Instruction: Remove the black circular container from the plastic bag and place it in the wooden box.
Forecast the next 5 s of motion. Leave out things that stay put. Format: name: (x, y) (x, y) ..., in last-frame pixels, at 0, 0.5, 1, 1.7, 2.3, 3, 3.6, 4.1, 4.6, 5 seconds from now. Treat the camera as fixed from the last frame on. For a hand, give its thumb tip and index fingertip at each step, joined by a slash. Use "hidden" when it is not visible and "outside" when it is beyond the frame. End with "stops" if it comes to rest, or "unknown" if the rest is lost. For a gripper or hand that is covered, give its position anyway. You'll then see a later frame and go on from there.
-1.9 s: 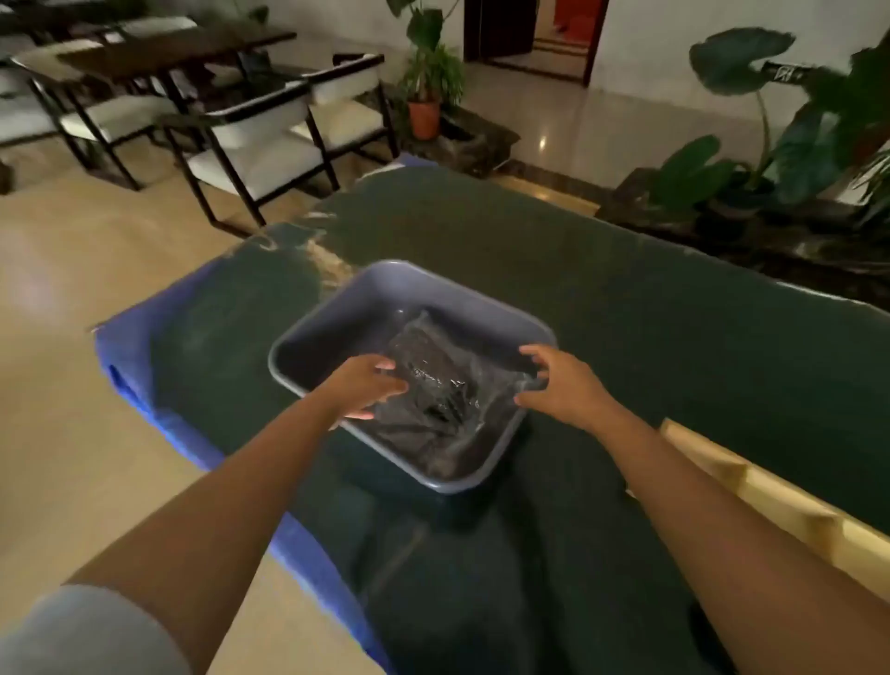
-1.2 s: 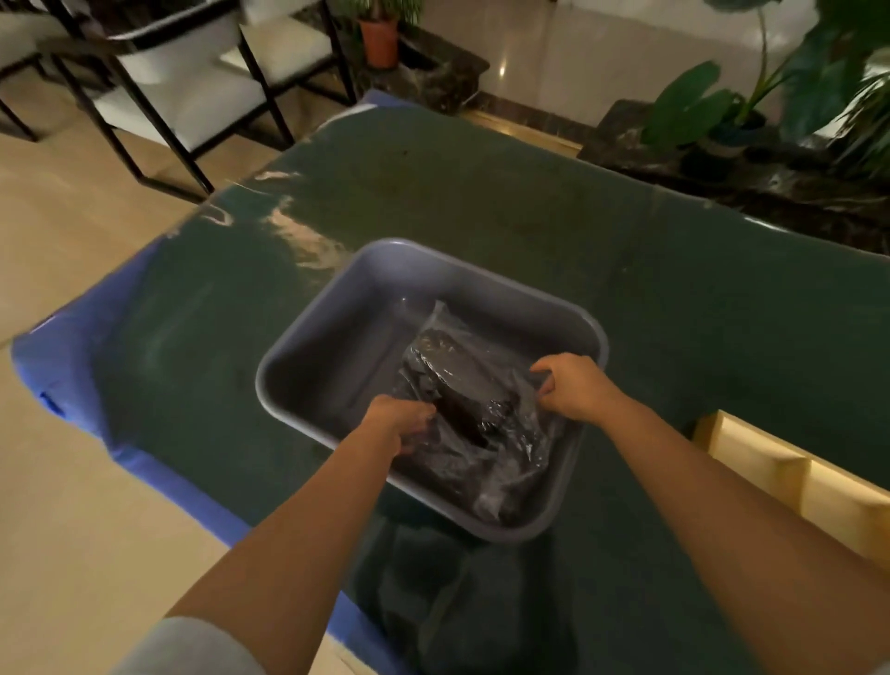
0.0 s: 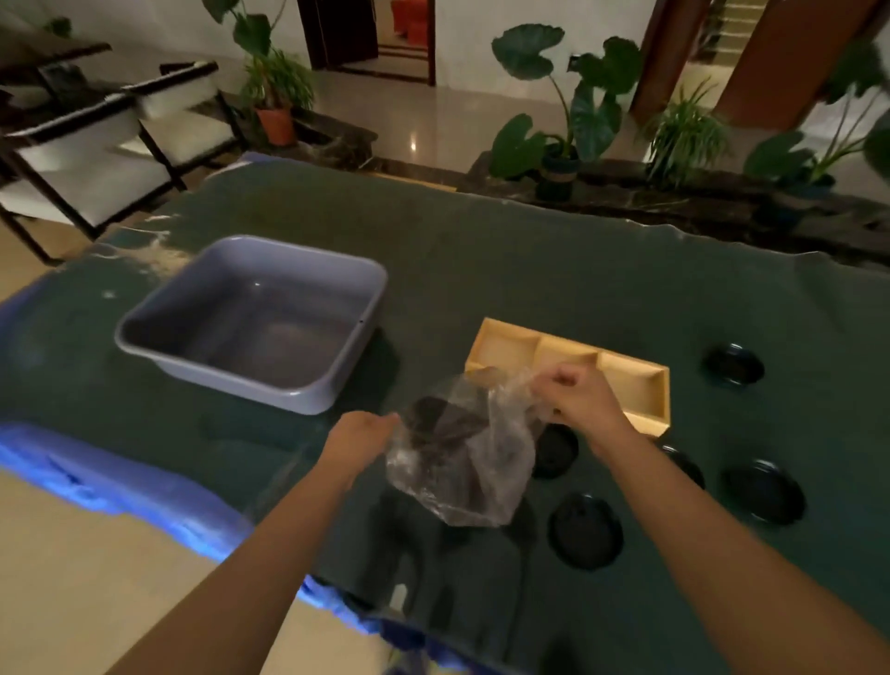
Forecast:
clear plastic bag: (466, 448) (504, 492) (504, 489) (497, 509) (495, 519) (473, 517) (470, 513) (476, 515) (500, 482) (507, 484)
short stack of black lids: hidden hidden hidden hidden (510, 505) (492, 484) (505, 480) (526, 492) (570, 345) (504, 343)
tall stack of black lids: hidden hidden hidden hidden (477, 481) (457, 467) (461, 463) (458, 470) (464, 453) (472, 449)
stack of black lids: hidden hidden hidden hidden (442, 452) (419, 445) (420, 443) (420, 444) (419, 432) (422, 433)
left hand: (397, 414)/(392, 440) (512, 424)/(514, 437) (531, 435)/(536, 423) (456, 475)/(421, 425) (450, 489)/(435, 442) (447, 469)/(406, 425) (448, 463)/(409, 425) (446, 466)/(409, 428) (450, 439)/(402, 424) (451, 437)/(402, 425)
right hand: (528, 380)/(527, 383) (519, 394)/(545, 381) (534, 468)/(518, 453) (526, 508)/(547, 519) (524, 516)/(534, 515) (475, 483)/(499, 463) (491, 484)/(527, 456) (526, 505)/(528, 490) (578, 348)/(581, 335) (503, 336)/(513, 333)

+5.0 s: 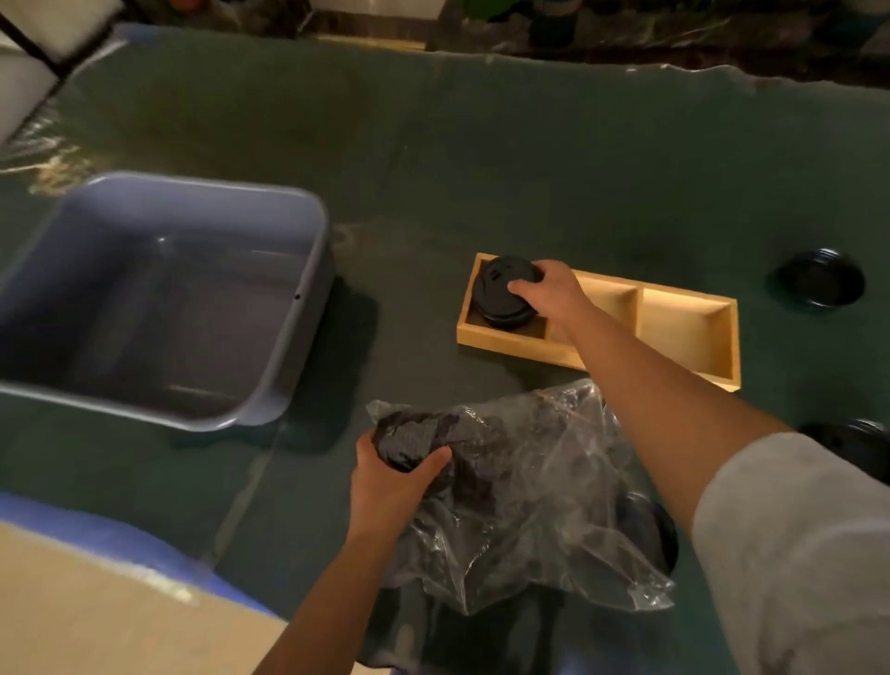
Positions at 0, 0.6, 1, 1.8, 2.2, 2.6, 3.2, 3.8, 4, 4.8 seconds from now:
clear plastic bag: (526, 494) (518, 489) (495, 492) (483, 491) (486, 493) (493, 486) (494, 478) (488, 491) (493, 491) (498, 482)
tall stack of black lids: (476, 452) (475, 458) (472, 455) (458, 447) (463, 448) (462, 450) (479, 443) (497, 457) (505, 462) (649, 483)
left hand: (446, 448)/(382, 425) (429, 432)/(385, 421) (423, 450)/(396, 424) (409, 442)/(410, 435) (410, 442)/(412, 435) (411, 436)/(411, 431) (405, 425)/(407, 423) (405, 429)/(406, 421) (406, 430)/(407, 422) (412, 436)/(409, 427)
right hand: (504, 281)/(518, 271) (624, 502)/(609, 507) (450, 505)/(478, 423) (427, 467)/(467, 415) (455, 463)/(483, 408) (430, 457)/(449, 422) (458, 462)/(489, 407) (481, 465)/(533, 422) (484, 477)/(532, 451) (627, 487)/(671, 458)

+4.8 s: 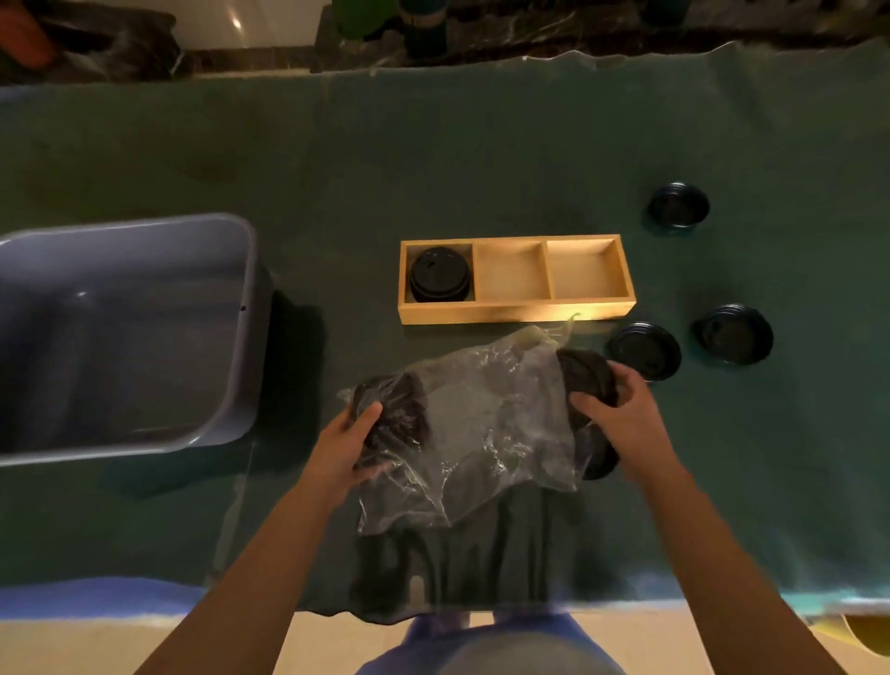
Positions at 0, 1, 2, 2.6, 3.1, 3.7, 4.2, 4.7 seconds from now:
clear plastic bag: (466, 429) (472, 431) (465, 430) (457, 437) (408, 426) (408, 447) stops
tall stack of black lids: (581, 385) (509, 260) stops
stack of black lids: (389, 413) (392, 411) (395, 416) (405, 405) (493, 405) (626, 294) (641, 217) (593, 254)
left hand: (382, 406)/(377, 402) (382, 408)/(381, 403) (375, 407)/(385, 413) (377, 418)/(399, 429) (296, 423)/(305, 411) (480, 274)/(464, 256) (629, 209)/(590, 215) (581, 252)/(573, 266)
right hand: (567, 395)/(594, 364) (512, 239)/(518, 255) (442, 408)/(437, 393) (377, 428)/(408, 380) (485, 406)/(497, 376) (651, 299)/(656, 291) (666, 203)/(660, 208) (612, 234)/(609, 253)

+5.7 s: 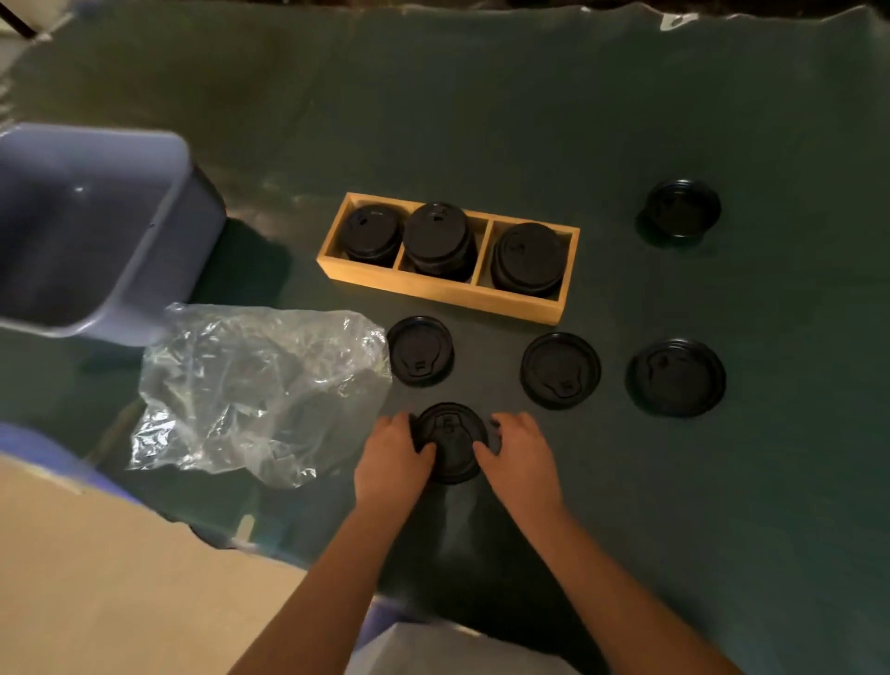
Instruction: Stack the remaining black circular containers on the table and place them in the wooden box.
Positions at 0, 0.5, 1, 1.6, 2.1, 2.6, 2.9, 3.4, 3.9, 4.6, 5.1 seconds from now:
black round lid: (449, 441) (407, 426) (384, 425) hidden hidden hidden hidden hidden hidden hidden hidden
black round lid: (419, 349) (419, 349) (460, 334) (473, 405) (494, 408) hidden hidden hidden hidden hidden hidden
black round lid: (560, 369) (560, 369) (560, 369) (560, 369) (528, 373) (535, 387) (551, 381) hidden hidden hidden hidden
black round lid: (677, 377) (677, 377) (677, 377) (677, 377) (677, 377) (675, 377) (599, 339) (535, 358) (474, 326) hidden hidden
black round lid: (681, 209) (681, 209) (681, 209) (681, 209) (681, 209) (681, 209) (681, 209) (681, 209) (676, 212) (531, 333) (518, 369)
left hand: (428, 441)/(412, 423) (388, 437)/(393, 424) (354, 438)/(350, 405) (450, 411)/(450, 382) (470, 381)/(484, 366) (519, 402)/(510, 363) (537, 376)/(537, 353) (524, 365)/(516, 339) (463, 335)/(458, 312) (515, 344)/(504, 311) (484, 390)/(518, 330)
right hand: (475, 436)/(492, 413) (442, 366)/(445, 368) (483, 344)/(486, 347) (588, 367)/(626, 336) (558, 386)/(562, 365) (702, 388)/(729, 371) (636, 356)/(634, 342) (694, 265)/(700, 273) (697, 245)/(698, 232) (577, 331)/(582, 305) (535, 320)/(522, 332)

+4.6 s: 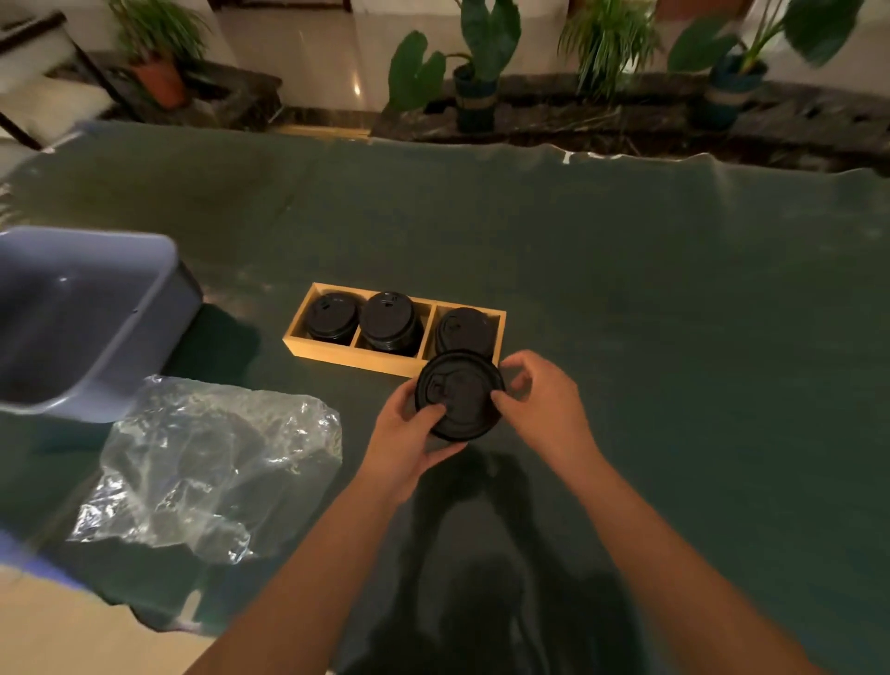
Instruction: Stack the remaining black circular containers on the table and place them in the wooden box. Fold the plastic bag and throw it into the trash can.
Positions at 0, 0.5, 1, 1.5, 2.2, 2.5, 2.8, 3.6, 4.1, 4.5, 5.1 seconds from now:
clear plastic bag: (211, 466) (211, 466) (211, 466) (211, 466) (211, 466) (211, 466) (211, 466) (232, 294) (226, 354) (178, 385) (264, 361)
black round lid: hidden hidden (352, 337) (314, 283) (322, 303) (319, 301) (319, 301) hidden hidden hidden hidden
black round lid: (459, 395) (445, 424) (356, 374) hidden hidden hidden hidden hidden hidden hidden hidden
left hand: (445, 404)/(437, 378) (418, 443)/(442, 391) (313, 349)/(326, 350) (285, 291)/(290, 296) (297, 309)/(294, 315) (219, 308)/(227, 300) (108, 472)/(107, 491) (81, 217)/(86, 212) (118, 180)/(137, 198) (140, 214)/(164, 227) (192, 370)/(160, 368)
right hand: (493, 392)/(497, 371) (457, 383)/(450, 394) (371, 336)/(370, 311) (325, 278)/(326, 263) (338, 291)/(347, 274) (324, 291)/(323, 280) (250, 405)/(287, 371) (372, 299)/(373, 289) (299, 129)/(388, 112) (223, 208)/(227, 186) (362, 154)/(411, 157)

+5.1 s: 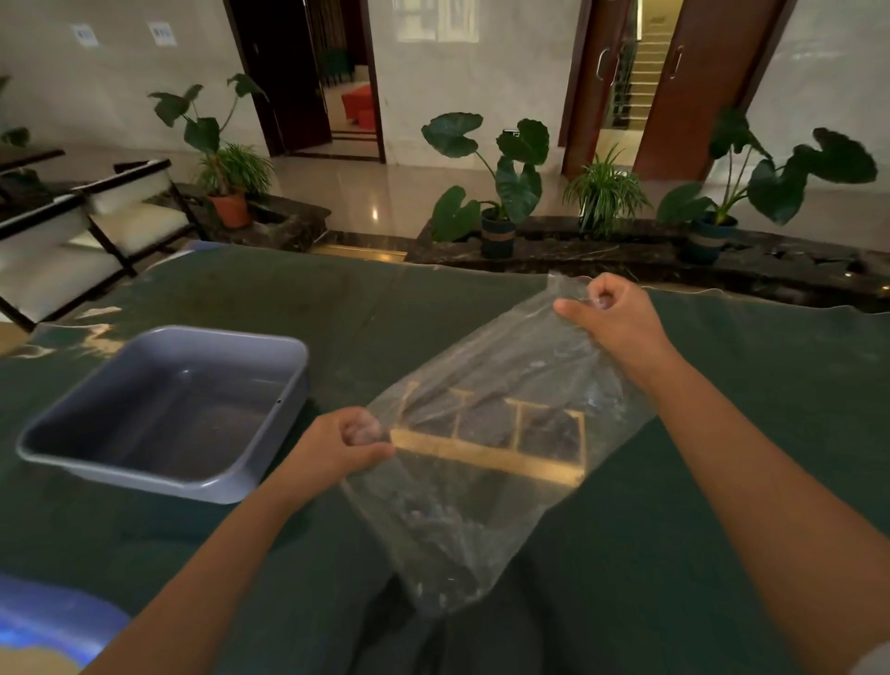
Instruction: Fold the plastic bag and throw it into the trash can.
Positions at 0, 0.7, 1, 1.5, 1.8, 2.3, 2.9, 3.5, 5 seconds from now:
clear plastic bag: (494, 438) (469, 386) (469, 397) (476, 410) (479, 376) (484, 407) (463, 391) (470, 388) (499, 402)
left hand: (396, 448)/(374, 444) (416, 342)/(422, 345) (404, 341)/(415, 347) (376, 370)/(389, 367) (352, 339)/(371, 309) (365, 344)/(367, 340) (436, 347)/(441, 357) (427, 364)/(438, 369) (473, 409)/(424, 302)
right hand: (553, 301)/(596, 306) (601, 311)/(589, 295) (539, 374)/(532, 344) (536, 346)/(520, 350) (559, 334)/(538, 314) (580, 325)/(568, 332) (538, 278)/(555, 236) (500, 389)/(502, 367) (494, 411)/(548, 354)

